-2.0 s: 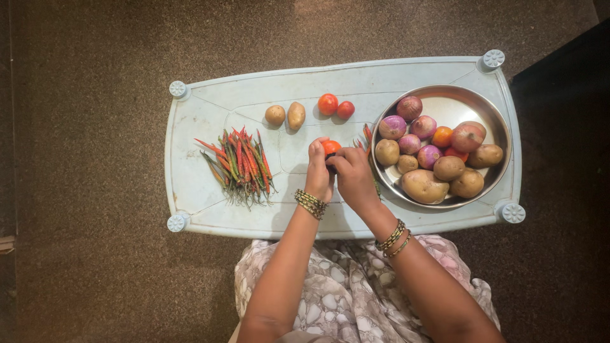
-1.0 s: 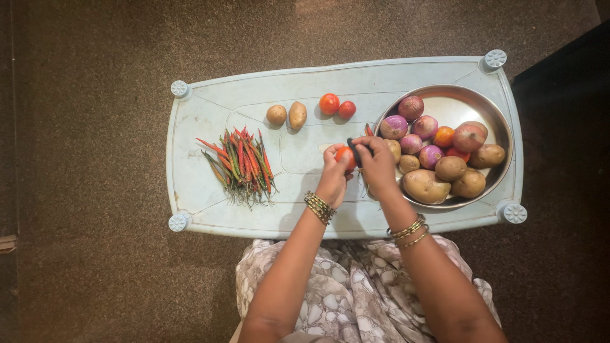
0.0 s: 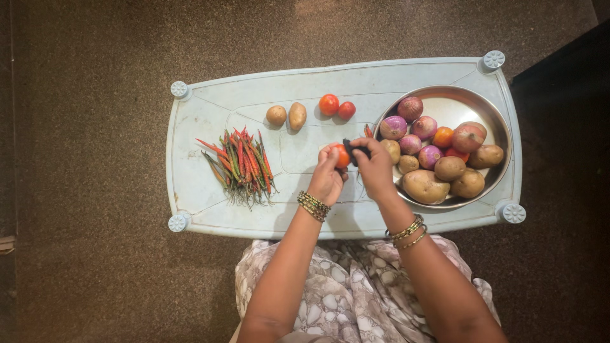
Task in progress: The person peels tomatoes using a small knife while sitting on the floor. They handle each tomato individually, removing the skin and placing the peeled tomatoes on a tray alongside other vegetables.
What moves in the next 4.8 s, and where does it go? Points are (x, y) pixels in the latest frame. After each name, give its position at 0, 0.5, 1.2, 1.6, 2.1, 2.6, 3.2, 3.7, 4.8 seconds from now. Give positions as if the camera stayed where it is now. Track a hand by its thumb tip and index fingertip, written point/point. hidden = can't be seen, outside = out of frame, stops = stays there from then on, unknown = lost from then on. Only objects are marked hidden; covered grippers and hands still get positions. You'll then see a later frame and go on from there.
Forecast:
small black cloth: (351, 152) (341, 155) (331, 156) (340, 154) (352, 151) (339, 155) (333, 158) (353, 149) (353, 148)
left hand: (332, 149)/(337, 145) (323, 147)/(331, 141) (314, 145)/(328, 140) (326, 148)/(342, 145) (342, 154)/(341, 149) (320, 147)/(329, 144) (316, 145)/(325, 140) (331, 149)/(341, 145) (336, 148)/(349, 148)
right hand: (355, 152)/(353, 146) (347, 157)/(344, 153) (333, 173)/(329, 163) (345, 161)/(341, 154) (358, 148)/(354, 144) (345, 160)/(342, 155) (340, 164)/(336, 158) (355, 149)/(352, 145) (360, 148)/(353, 144)

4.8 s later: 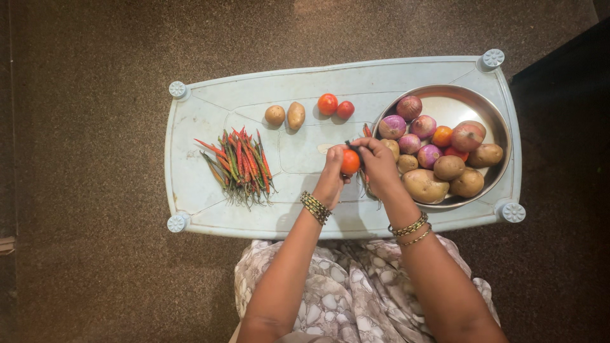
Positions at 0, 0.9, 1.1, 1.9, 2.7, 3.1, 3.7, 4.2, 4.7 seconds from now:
orange-red tomato: (349, 161) (333, 156) (344, 160) (326, 148) (347, 158) (330, 148) (342, 158) (327, 146) (342, 158)
small black cloth: (353, 148) (346, 153) (351, 148) (332, 157) (350, 146) (332, 156) (351, 148) (332, 157) (350, 148)
left hand: (336, 148)/(348, 148) (324, 147)/(332, 145) (335, 152)/(342, 149) (313, 144)/(326, 140) (342, 152)/(341, 148) (315, 144)/(330, 146) (331, 149)/(340, 147) (316, 144)/(328, 140) (329, 147)/(339, 148)
right hand: (359, 148)/(353, 144) (353, 155)/(349, 148) (355, 151)/(352, 144) (339, 163)/(336, 156) (359, 144)/(352, 145) (337, 165)/(335, 158) (355, 150)/(352, 144) (336, 163)/(333, 159) (357, 146)/(350, 145)

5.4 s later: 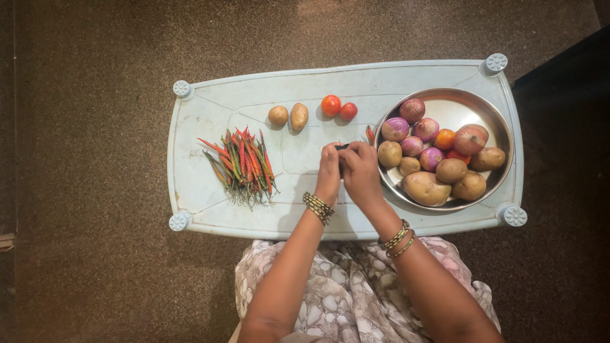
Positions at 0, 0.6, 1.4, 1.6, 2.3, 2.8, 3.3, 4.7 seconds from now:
orange-red tomato: (341, 158) (337, 157) (350, 166) (342, 160) (347, 161) (351, 162) (330, 153) (333, 147)
small black cloth: (341, 151) (348, 153) (353, 151) (350, 151) (338, 160) (357, 152) (341, 156) (338, 157)
left hand: (330, 148)/(341, 147) (328, 147)/(333, 144) (348, 162)/(347, 152) (338, 152)/(338, 149) (326, 147)/(333, 146) (351, 154)/(350, 152) (323, 146)/(329, 145) (322, 145)/(330, 140)
right hand: (343, 160)/(340, 154) (354, 150)/(353, 147) (360, 150)/(355, 147) (356, 152)/(352, 147) (343, 159)/(341, 153) (363, 146)/(356, 146) (348, 158)/(348, 151) (341, 165)/(339, 159)

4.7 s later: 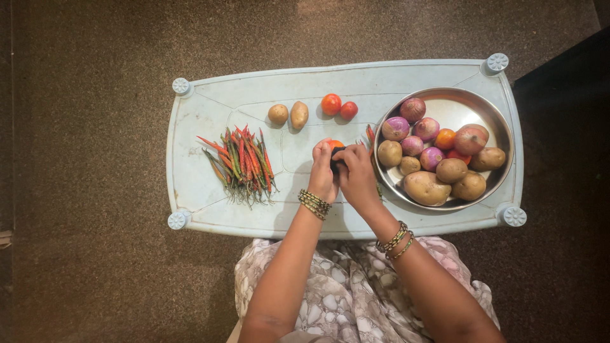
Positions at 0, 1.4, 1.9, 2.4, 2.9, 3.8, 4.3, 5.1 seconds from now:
orange-red tomato: (333, 147) hidden (349, 156) (334, 150) (348, 155) (352, 158) (331, 148) (344, 151)
small black cloth: (337, 156) (341, 157) (359, 152) (343, 156) (359, 152) (361, 148) (334, 160) (357, 151)
left hand: (321, 144)/(330, 140) (327, 143)/(340, 142) (340, 147)/(342, 147) (325, 143)/(330, 139) (342, 148)/(342, 146) (348, 153)/(354, 147) (317, 143)/(328, 136) (335, 148)/(336, 141)
right hand: (340, 164)/(338, 158) (347, 159)/(341, 152) (364, 146)/(359, 142) (349, 156)/(350, 149) (364, 148)/(361, 141) (365, 147)/(361, 143) (338, 166)/(333, 161) (360, 148)/(357, 141)

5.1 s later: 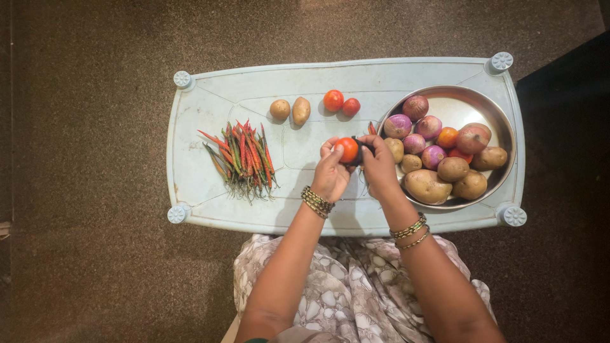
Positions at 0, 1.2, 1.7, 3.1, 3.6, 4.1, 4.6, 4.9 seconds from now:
orange-red tomato: (346, 150) hidden (354, 155) hidden (329, 141) (365, 164) stops
small black cloth: (358, 150) (345, 148) (355, 141) (344, 145) (340, 142) (362, 146) (342, 145) (358, 145)
left hand: (336, 147)/(337, 139) (354, 160)/(346, 142) (362, 167)/(351, 145) (358, 161)/(337, 134) (320, 144)/(329, 137) (365, 161)/(368, 151) (329, 143)/(337, 140) (360, 158)/(362, 153)
right hand: (362, 147)/(359, 140) (353, 150)/(346, 137) (365, 142)/(354, 141) (352, 150)/(348, 142) (335, 160)/(330, 140) (371, 142)/(360, 144) (341, 153)/(342, 137) (368, 142)/(357, 142)

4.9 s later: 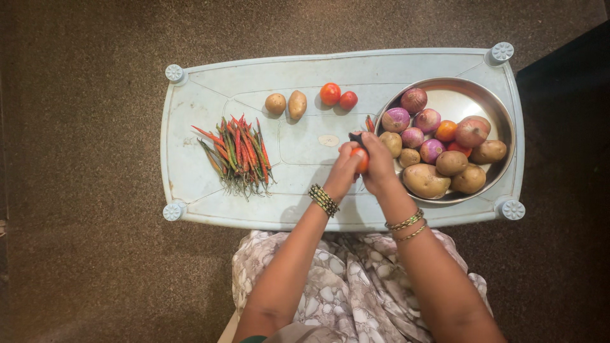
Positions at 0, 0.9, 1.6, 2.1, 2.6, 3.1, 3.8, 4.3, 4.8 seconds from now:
orange-red tomato: (359, 159) (360, 156) hidden hidden hidden (357, 155) (337, 138) (355, 154) hidden
small black cloth: (356, 139) (360, 137) (351, 140) (346, 139) (342, 138) (358, 136) (346, 136) (356, 136) (333, 143)
left hand: (358, 152)/(361, 146) (361, 152)/(358, 142) (345, 140)/(352, 136) (343, 139)/(344, 138) (330, 137)/(340, 133) (359, 152)/(352, 140) (330, 138)/(339, 135) (356, 150)/(355, 141) (318, 135)/(331, 135)
right hand: (366, 136)/(355, 136) (371, 131)/(357, 132) (361, 134)/(347, 132) (355, 137)/(345, 134) (343, 143)/(341, 130) (368, 130)/(355, 128) (349, 141)/(345, 127) (368, 134)/(355, 135) (334, 154)/(334, 133)

